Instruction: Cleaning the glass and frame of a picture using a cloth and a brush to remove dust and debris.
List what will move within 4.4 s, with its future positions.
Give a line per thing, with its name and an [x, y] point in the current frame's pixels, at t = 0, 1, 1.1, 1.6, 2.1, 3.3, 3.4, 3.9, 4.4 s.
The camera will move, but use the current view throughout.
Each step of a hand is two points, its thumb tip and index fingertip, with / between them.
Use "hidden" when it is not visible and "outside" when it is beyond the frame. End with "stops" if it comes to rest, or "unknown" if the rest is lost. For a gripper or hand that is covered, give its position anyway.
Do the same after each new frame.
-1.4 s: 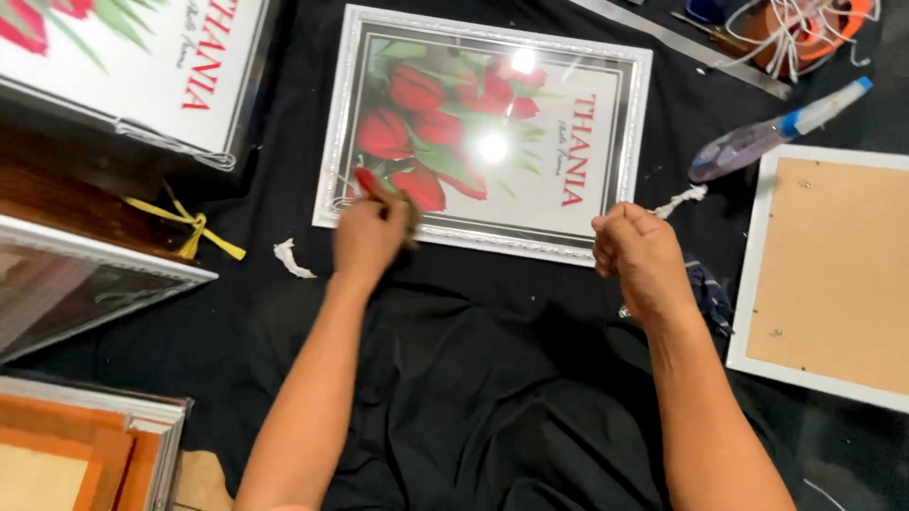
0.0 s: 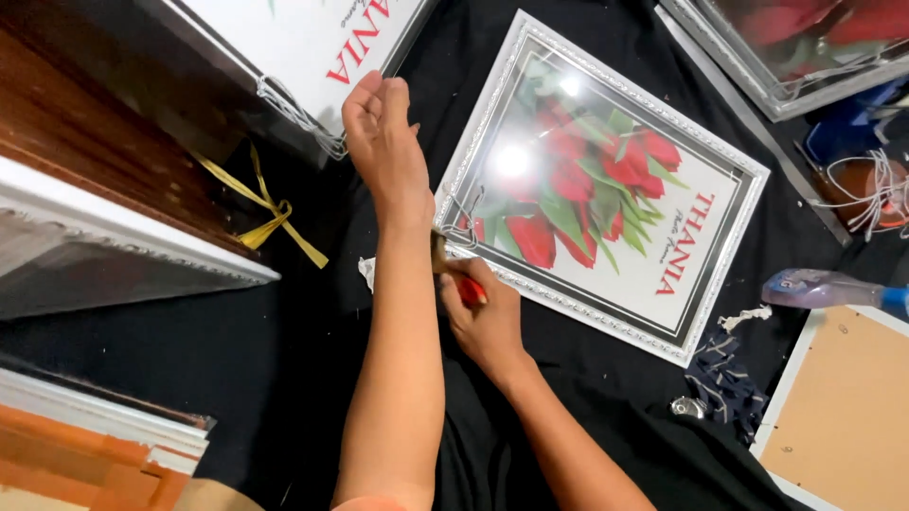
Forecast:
red-handled paintbrush: [454, 273] outside outside [776, 84] [735, 107] outside [743, 54] [821, 188] [751, 385]
left hand: [393, 87]/[381, 79] [452, 91]/[443, 88] [462, 93]/[455, 92] [511, 137]/[483, 127] [520, 153]/[486, 137] [509, 158]/[477, 140] [509, 160]/[476, 140] [511, 170]/[477, 145] [509, 175]/[466, 150]
right hand: [455, 278]/[453, 274] outside outside [795, 72]/[796, 87] [745, 95]/[743, 102] outside [757, 44]/[757, 53] [824, 189]/[820, 189] [766, 381]/[757, 379]

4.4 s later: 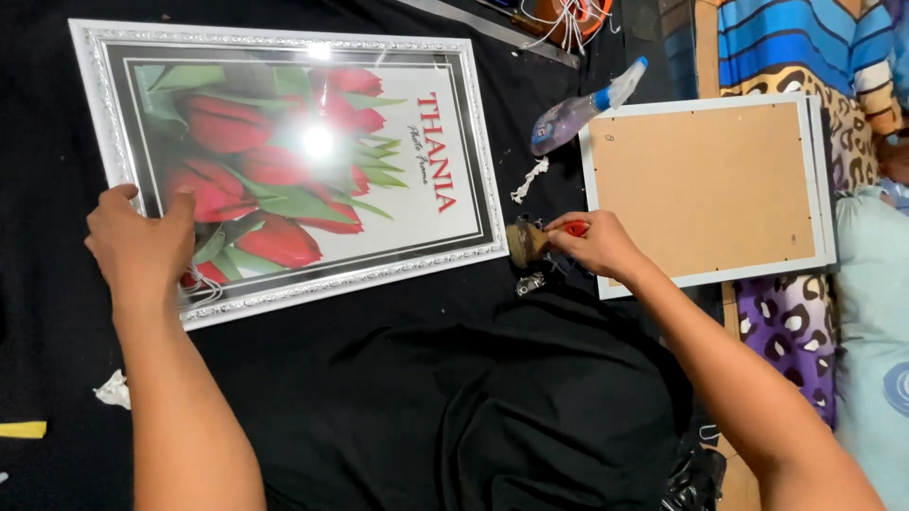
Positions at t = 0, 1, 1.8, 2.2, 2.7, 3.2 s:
red-handled paintbrush: [544, 237] [550, 225] [197, 314] [415, 216] [246, 175] [245, 170]
left hand: [183, 191]/[129, 190] [147, 176]/[91, 176] [32, 158]/outside [76, 147]/[55, 167] [52, 153]/[38, 177] [23, 142]/[59, 175]
right hand: [550, 227]/[547, 229] [562, 225]/[552, 230] [217, 319]/[205, 304] [404, 217]/[408, 214] [249, 181]/[241, 166] [237, 173]/[240, 159]

